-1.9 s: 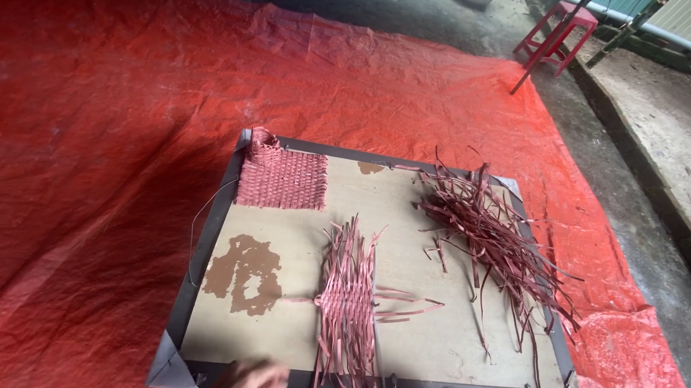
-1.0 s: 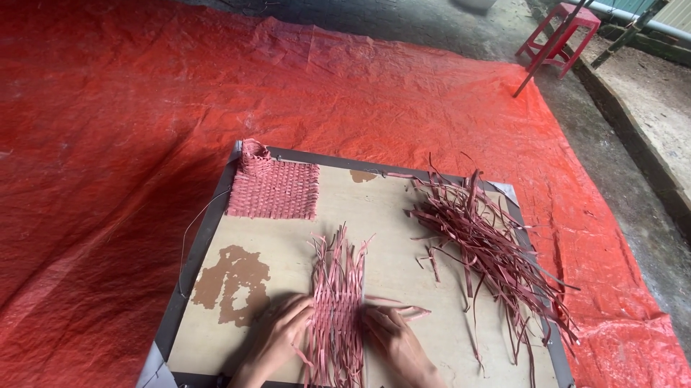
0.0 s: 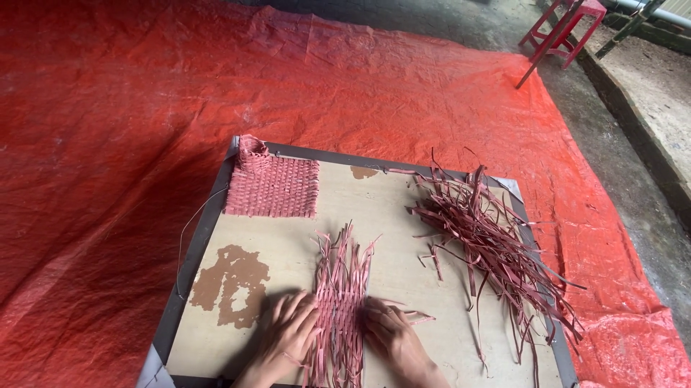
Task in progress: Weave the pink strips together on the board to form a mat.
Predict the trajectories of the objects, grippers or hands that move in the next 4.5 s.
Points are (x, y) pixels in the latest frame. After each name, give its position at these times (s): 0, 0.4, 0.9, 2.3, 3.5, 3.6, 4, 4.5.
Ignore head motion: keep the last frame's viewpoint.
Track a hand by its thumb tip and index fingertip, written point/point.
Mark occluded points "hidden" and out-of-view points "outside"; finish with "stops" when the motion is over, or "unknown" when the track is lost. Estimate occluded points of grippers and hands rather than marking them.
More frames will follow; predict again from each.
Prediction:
left hand: (321, 327)/(317, 311) (333, 321)/(333, 302) (342, 327)/(345, 301) (320, 314)/(334, 290) (306, 310)/(325, 292) (304, 311)/(326, 292) (321, 312)/(328, 286) (325, 309)/(334, 290)
right hand: (364, 331)/(358, 320) (365, 332)/(362, 316) (369, 326)/(364, 321) (352, 319)/(343, 290) (364, 324)/(358, 282) (365, 325)/(359, 284) (354, 318)/(350, 291) (357, 316)/(345, 293)

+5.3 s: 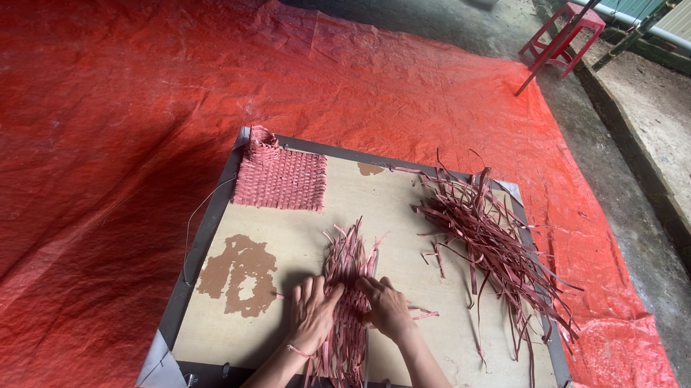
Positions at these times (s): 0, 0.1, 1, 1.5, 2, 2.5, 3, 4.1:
left hand: (322, 304)/(339, 284) (319, 305)/(338, 283) (324, 305)/(350, 296) (326, 291)/(355, 288) (317, 279)/(361, 281) (321, 278)/(362, 285) (334, 285)/(364, 287) (322, 321)/(363, 282)
right hand: (372, 316)/(358, 289) (367, 315)/(354, 288) (361, 319)/(352, 289) (362, 320)/(364, 274) (370, 310)/(362, 307) (329, 317)/(330, 315) (341, 316)/(329, 305) (357, 317)/(349, 306)

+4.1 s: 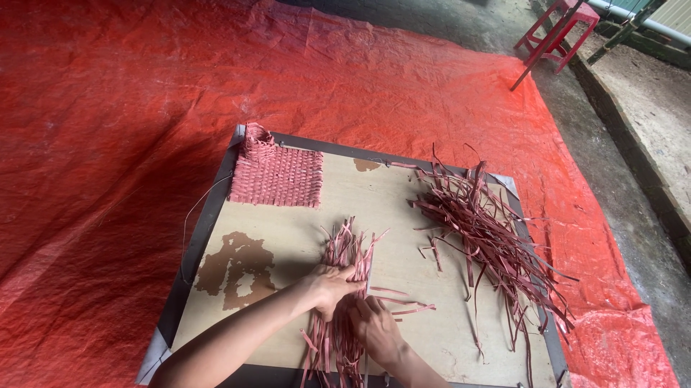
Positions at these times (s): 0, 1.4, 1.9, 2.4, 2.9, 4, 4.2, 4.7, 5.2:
left hand: (324, 323)/(364, 283) (326, 308)/(362, 280) (335, 323)/(363, 278) (332, 321)/(363, 278) (333, 324)/(360, 283) (334, 320)/(367, 281) (333, 317)/(365, 278) (336, 318)/(367, 278) (339, 319)/(367, 278)
right hand: (359, 318)/(350, 307) (343, 321)/(345, 311) (364, 321)/(365, 316) (361, 310)/(363, 305) (344, 322)/(343, 305) (362, 301)/(361, 304) (373, 321)/(375, 311) (375, 309)/(367, 302) (371, 314)/(368, 302)

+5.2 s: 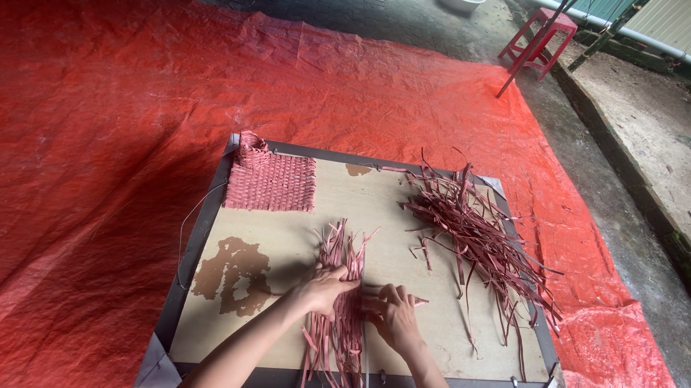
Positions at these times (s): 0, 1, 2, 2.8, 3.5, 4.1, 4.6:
left hand: (333, 323)/(359, 282) (310, 312)/(314, 290) (305, 306)/(307, 300) (303, 306)/(301, 301) (306, 303)/(310, 295) (289, 299)/(285, 303) (288, 297)/(283, 304)

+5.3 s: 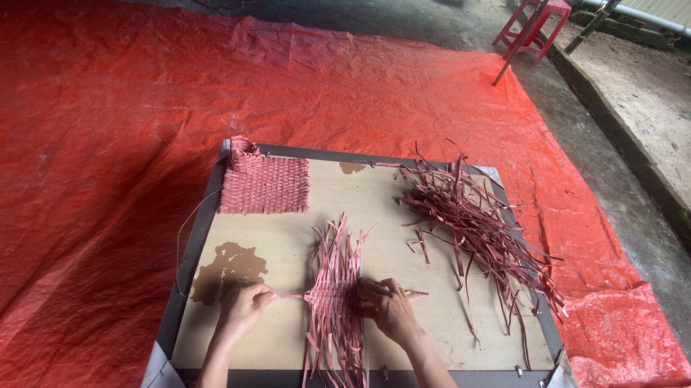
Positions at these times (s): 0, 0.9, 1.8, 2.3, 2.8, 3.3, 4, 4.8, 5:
left hand: (272, 295)/(270, 305) (326, 306)/(324, 290) (354, 306)/(359, 284) (352, 306)/(356, 291) (351, 306)/(359, 290) (348, 307)/(349, 302) (313, 270)/(312, 278) (322, 269)/(317, 270) (320, 270)/(317, 266)
right hand: (358, 312)/(355, 297) (358, 312)/(356, 292) (360, 312)/(354, 303) (362, 312)/(355, 301) (365, 293)/(361, 289) (365, 286)/(359, 275) (356, 290)/(353, 280) (345, 297)/(326, 268) (326, 304)/(325, 268)

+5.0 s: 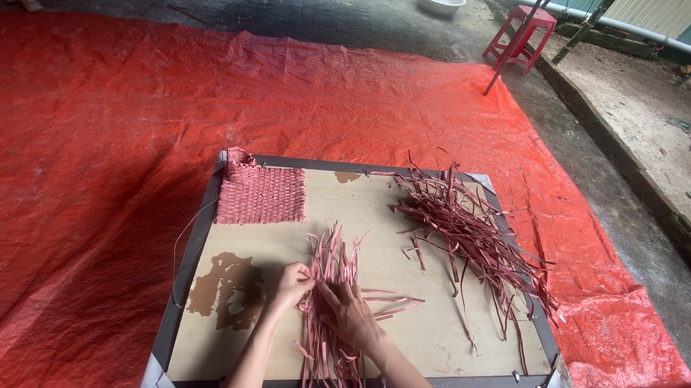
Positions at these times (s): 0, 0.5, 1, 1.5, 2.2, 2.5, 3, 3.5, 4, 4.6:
left hand: (314, 282)/(310, 278) (311, 278)/(309, 275) (317, 278)/(317, 274) (316, 275)/(312, 270) (320, 278)/(319, 281) (325, 283)/(326, 280) (317, 292)/(317, 285) (311, 291)/(311, 285) (312, 291)/(312, 287) (315, 286)/(314, 278)
right hand: (319, 316)/(318, 280) (321, 314)/(320, 279) (325, 312)/(321, 279) (329, 315)/(320, 278) (325, 286)/(321, 287) (325, 276)/(325, 274) (328, 274)/(329, 276) (334, 271)/(328, 267) (331, 272)/(327, 267) (327, 273)/(327, 273)

